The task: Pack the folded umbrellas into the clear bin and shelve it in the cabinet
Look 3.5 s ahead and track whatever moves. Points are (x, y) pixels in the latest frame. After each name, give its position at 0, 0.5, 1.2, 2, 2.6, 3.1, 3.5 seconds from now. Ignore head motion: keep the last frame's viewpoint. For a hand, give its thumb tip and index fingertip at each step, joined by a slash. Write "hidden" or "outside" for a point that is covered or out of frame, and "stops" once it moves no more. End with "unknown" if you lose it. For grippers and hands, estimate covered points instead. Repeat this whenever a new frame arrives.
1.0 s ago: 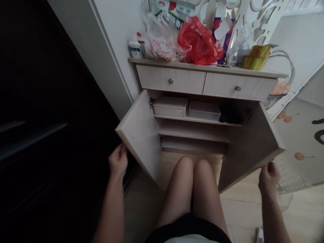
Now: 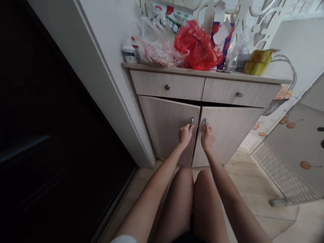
left hand: (192, 127)/(193, 128) (195, 122)/(194, 124) (195, 120)/(195, 122) (194, 118)/(191, 120) (186, 115)/(192, 128) (191, 116)/(192, 125) (193, 123)/(194, 123)
right hand: (205, 128)/(207, 124) (203, 123)/(205, 119) (202, 120)/(204, 117) (203, 119)/(204, 123) unknown

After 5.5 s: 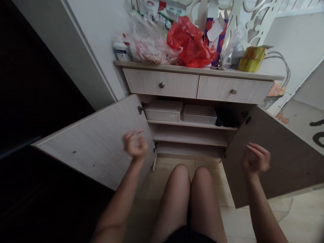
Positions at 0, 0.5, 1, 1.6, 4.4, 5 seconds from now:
clear plastic bin: (199, 114) (199, 115) (199, 125) (193, 164) (193, 162) (192, 162)
left hand: (142, 137)/(141, 133) (186, 116)/(189, 118) (181, 129)/(183, 131) (170, 173)/(174, 173) (172, 159)/(175, 160) (171, 159)/(173, 160)
right hand: (249, 149)/(248, 144) (214, 119)/(213, 120) (216, 132)/(216, 133) (214, 174)/(214, 175) (210, 134)/(210, 132) (226, 125)/(225, 121)

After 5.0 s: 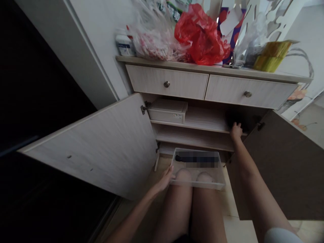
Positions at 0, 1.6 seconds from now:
navy plaid folded umbrella: (233, 121) (197, 167)
right hand: (234, 129)/(233, 125) (214, 153)/(212, 150)

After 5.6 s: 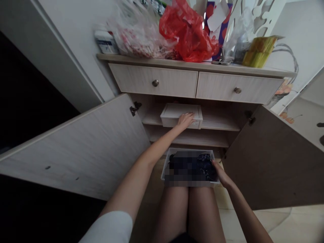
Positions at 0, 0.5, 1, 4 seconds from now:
clear plastic bin: (190, 168) (190, 166) (218, 153) hidden
white storage box: (181, 115) (183, 116) (158, 129) (192, 118)
dark navy folded umbrella: (190, 157) (191, 156) (220, 143) hidden
navy plaid folded umbrella: (191, 165) (192, 165) (219, 151) hidden
dark patterned folded umbrella: (191, 175) (192, 174) (216, 159) hidden
left hand: (194, 119)/(193, 115) (167, 112)/(168, 116) (133, 132)/(136, 132) (173, 117)/(172, 119)
right hand: (212, 160)/(206, 161) (212, 160)/(207, 163) (240, 154)/(237, 157) (220, 117)/(211, 115)

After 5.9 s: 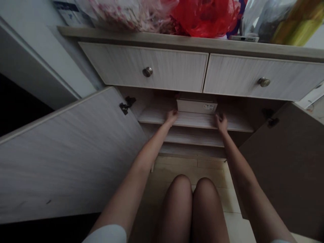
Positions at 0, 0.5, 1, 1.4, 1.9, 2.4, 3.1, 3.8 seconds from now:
left cabinet door: (73, 159) (73, 159) (103, 160) (147, 144) (160, 134) (163, 128) (161, 131) (161, 131)
right cabinet door: (289, 169) (289, 169) (274, 165) (256, 160) (240, 146) (241, 135) stops

